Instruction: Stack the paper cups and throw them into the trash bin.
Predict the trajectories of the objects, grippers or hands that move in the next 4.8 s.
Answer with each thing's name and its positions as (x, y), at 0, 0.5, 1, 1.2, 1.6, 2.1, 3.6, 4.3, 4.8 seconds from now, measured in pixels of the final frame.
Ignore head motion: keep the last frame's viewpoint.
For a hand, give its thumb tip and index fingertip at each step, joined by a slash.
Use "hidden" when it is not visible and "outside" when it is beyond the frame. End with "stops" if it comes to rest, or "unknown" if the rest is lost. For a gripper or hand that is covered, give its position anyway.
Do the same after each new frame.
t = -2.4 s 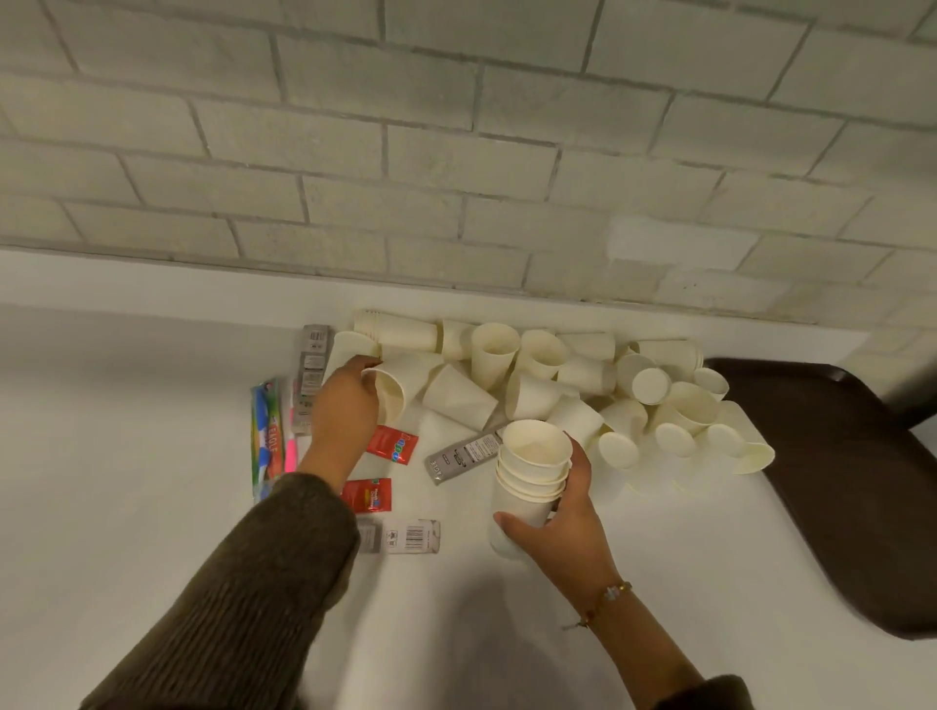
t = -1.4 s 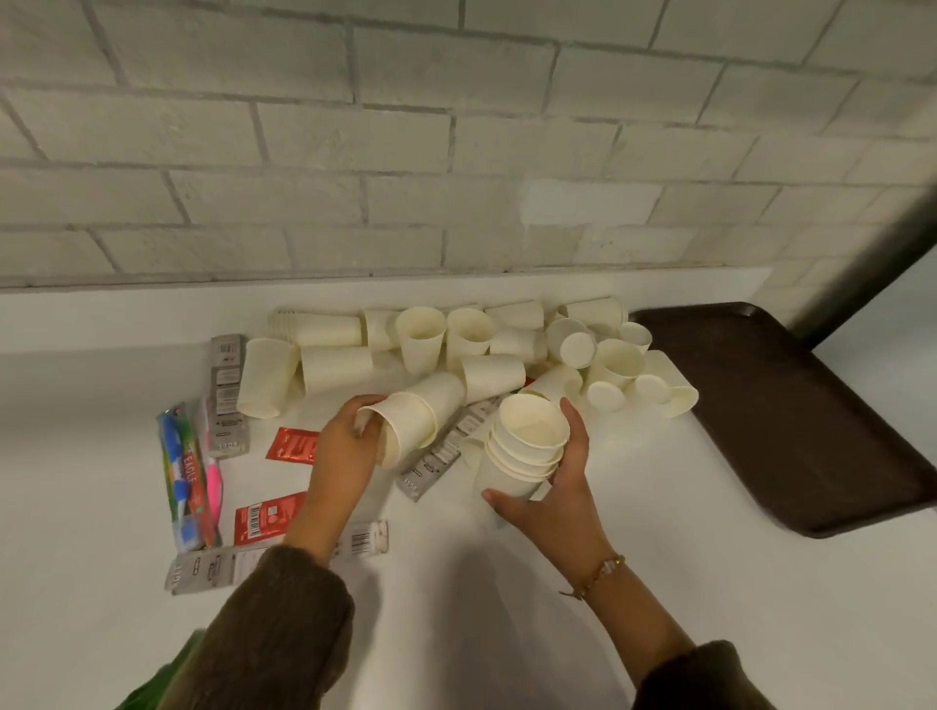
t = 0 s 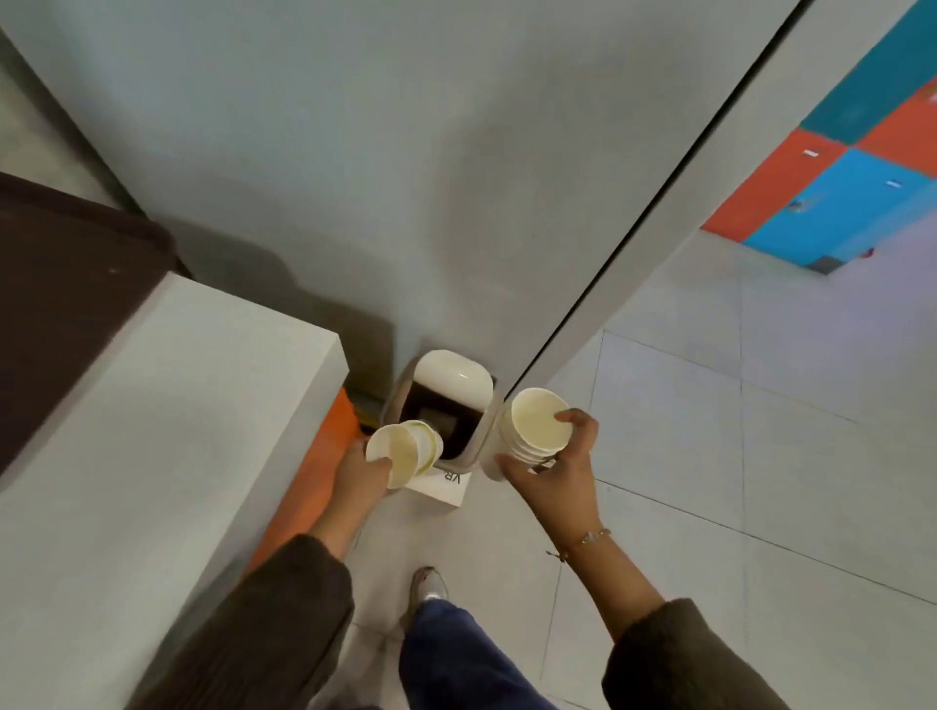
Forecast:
stack of white paper cups: (530, 429) (536, 425) (452, 416) (443, 430) hidden hidden hidden hidden hidden
nested white paper cups: (398, 452) (422, 423) (422, 423) (422, 423) hidden hidden hidden hidden hidden
left hand: (386, 462)/(377, 440) (427, 450)/(424, 439) (396, 432)/(404, 420) (389, 445)/(396, 432) (360, 428)/(373, 408) outside unknown
right hand: (493, 461)/(554, 411) (501, 447)/(546, 418) (428, 455)/(463, 410) (421, 461)/(444, 422) (397, 390)/(393, 385) outside unknown

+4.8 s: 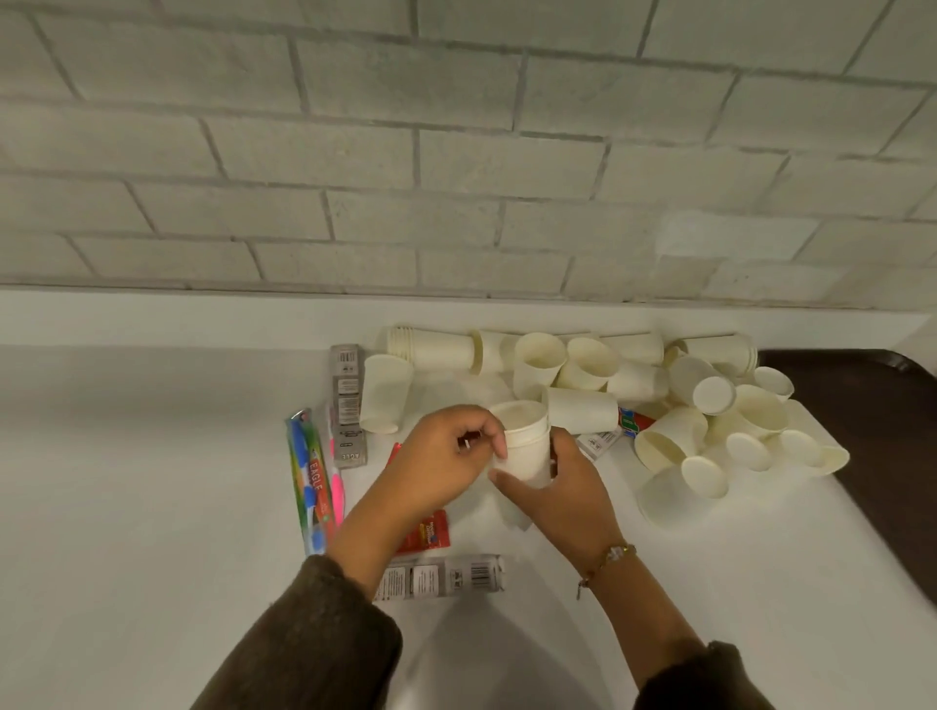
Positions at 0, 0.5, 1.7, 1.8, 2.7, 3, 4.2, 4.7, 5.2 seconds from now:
white paper cup: (521, 466) (521, 460) (529, 475) (530, 474) (666, 538) outside outside outside outside
white paper cup: (518, 426) (518, 425) (529, 451) (530, 450) hidden hidden hidden hidden hidden
white paper cup: (385, 392) (389, 373) (527, 435) (530, 434) hidden hidden hidden hidden hidden
tight stack of white paper cups: (432, 348) (432, 348) (432, 348) (431, 349) (544, 454) (819, 552) outside outside outside
left hand: (485, 441)/(506, 456) (410, 394)/(380, 345) (433, 373)/(428, 360) (420, 364)/(412, 344) (519, 483)/(546, 472) (781, 597)/(879, 631) outside outside outside
right hand: (489, 469)/(520, 432) (490, 470)/(533, 432) (495, 484)/(538, 431) (498, 483)/(540, 431) (620, 546)/(695, 531) outside outside outside outside

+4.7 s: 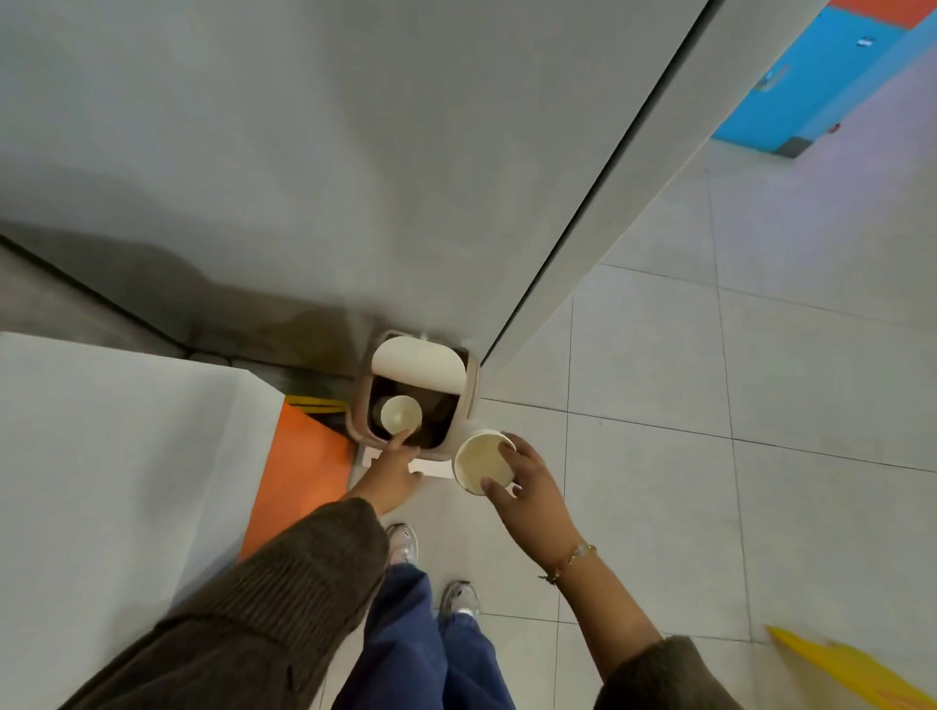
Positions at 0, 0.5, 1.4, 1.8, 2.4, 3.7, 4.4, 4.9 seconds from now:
white paper cup: (482, 460) (413, 424) (431, 487) hidden hidden hidden hidden hidden
tight stack of white paper cups: (400, 416) (378, 409) hidden hidden hidden hidden hidden hidden
left hand: (419, 473)/(420, 446) (388, 464)/(391, 438) (373, 470)/(382, 435) outside unknown
right hand: (479, 477)/(489, 438) (405, 447)/(424, 412) (419, 455)/(404, 444) outside unknown

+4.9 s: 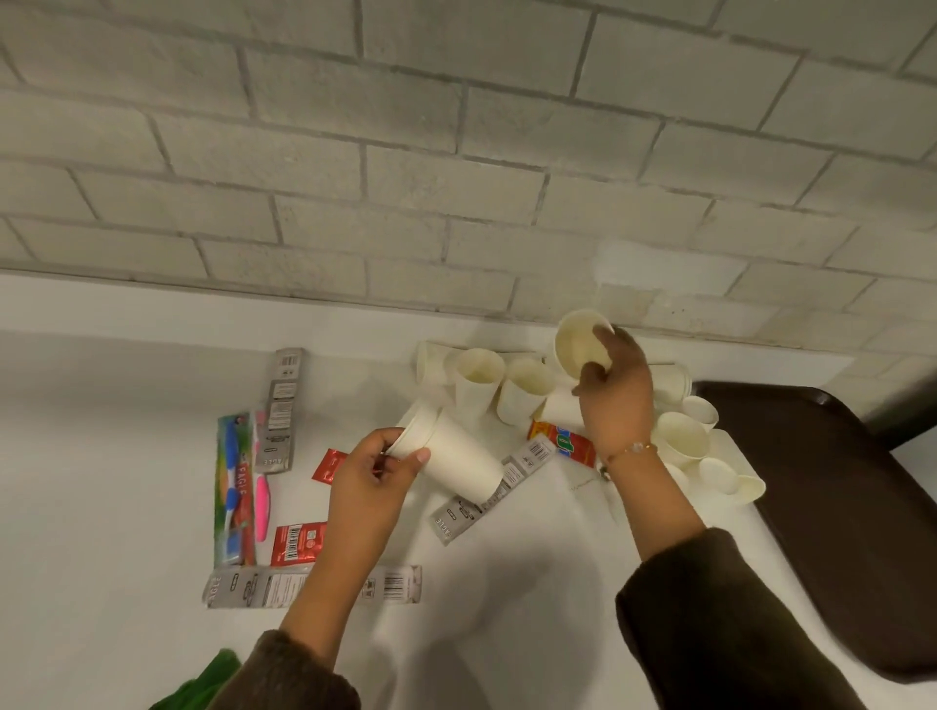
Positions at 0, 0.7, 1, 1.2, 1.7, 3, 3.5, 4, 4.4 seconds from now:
white paper cup: (417, 430) (394, 431) (394, 435) (387, 431) (391, 424) outside outside outside outside
white paper cup: (463, 460) (435, 457) (434, 460) (424, 457) (429, 452) outside outside outside outside
white paper cup: (583, 345) (526, 381) (547, 311) (489, 348) (499, 387) outside outside outside outside
white paper cup: (524, 389) (514, 407) (542, 331) (483, 363) hidden hidden hidden hidden hidden
white paper cup: (477, 382) (477, 382) (477, 382) (477, 382) (495, 399) outside hidden hidden hidden
left hand: (424, 451)/(419, 438) (401, 449)/(397, 435) (403, 451)/(398, 439) (393, 450)/(388, 438) (396, 448)/(389, 430) outside outside outside outside
right hand: (595, 366)/(594, 327) (505, 395)/(525, 382) (508, 318)/(533, 301) (464, 363)/(484, 341) (464, 409)/(489, 382) outside outside outside outside

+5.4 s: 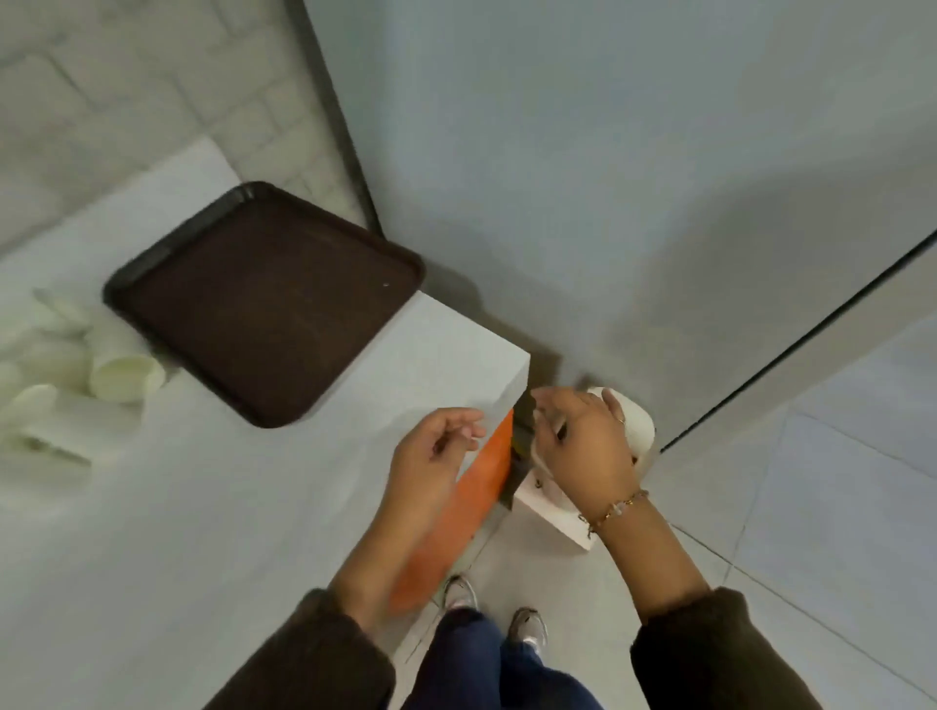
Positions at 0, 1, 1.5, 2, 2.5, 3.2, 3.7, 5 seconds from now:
white paper cup: (36, 426) (36, 426) (36, 426) (36, 426) (36, 426) (36, 426) outside outside
white paper cup: outside outside outside outside outside outside hidden (14, 430)
left hand: (465, 429)/(486, 418) outside outside outside outside outside outside outside
right hand: (542, 414)/(530, 397) outside outside outside outside outside outside outside

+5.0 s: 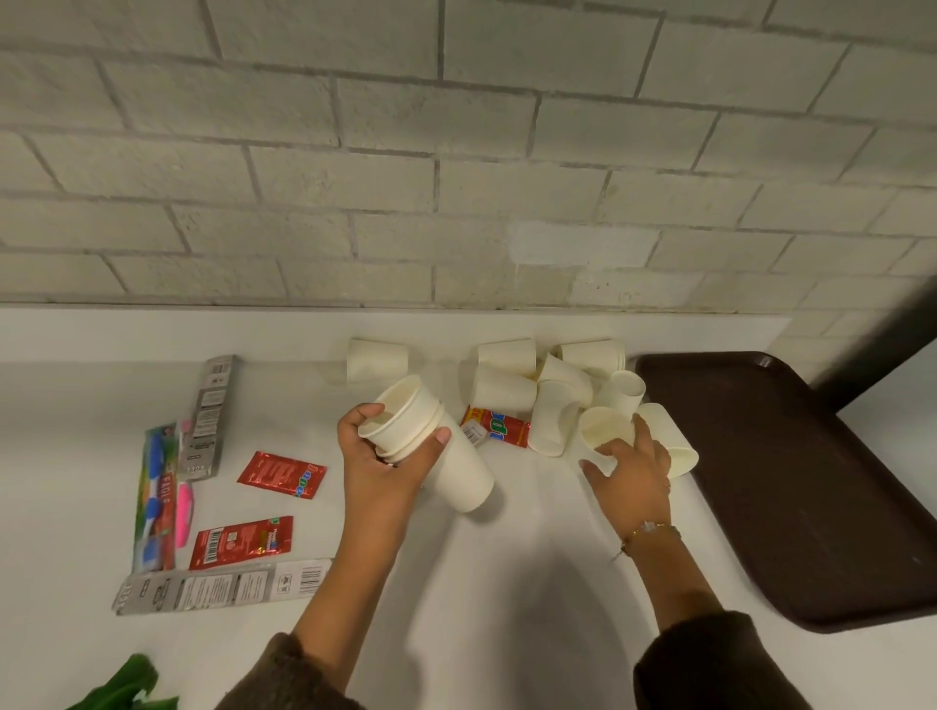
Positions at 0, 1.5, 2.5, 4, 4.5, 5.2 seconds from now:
white paper cup: (458, 473) (498, 524) outside outside outside outside
white paper cup: (410, 429) (509, 492) outside hidden hidden hidden
white paper cup: (395, 410) (513, 480) hidden hidden hidden hidden
white paper cup: (605, 435) (515, 466) outside hidden hidden hidden
white paper cup: (378, 360) (372, 355) outside outside outside outside
left hand: (443, 432)/(382, 400) (379, 374)/(374, 360) outside outside outside outside
right hand: (583, 464)/(593, 456) (467, 517)/(517, 443) outside outside outside outside

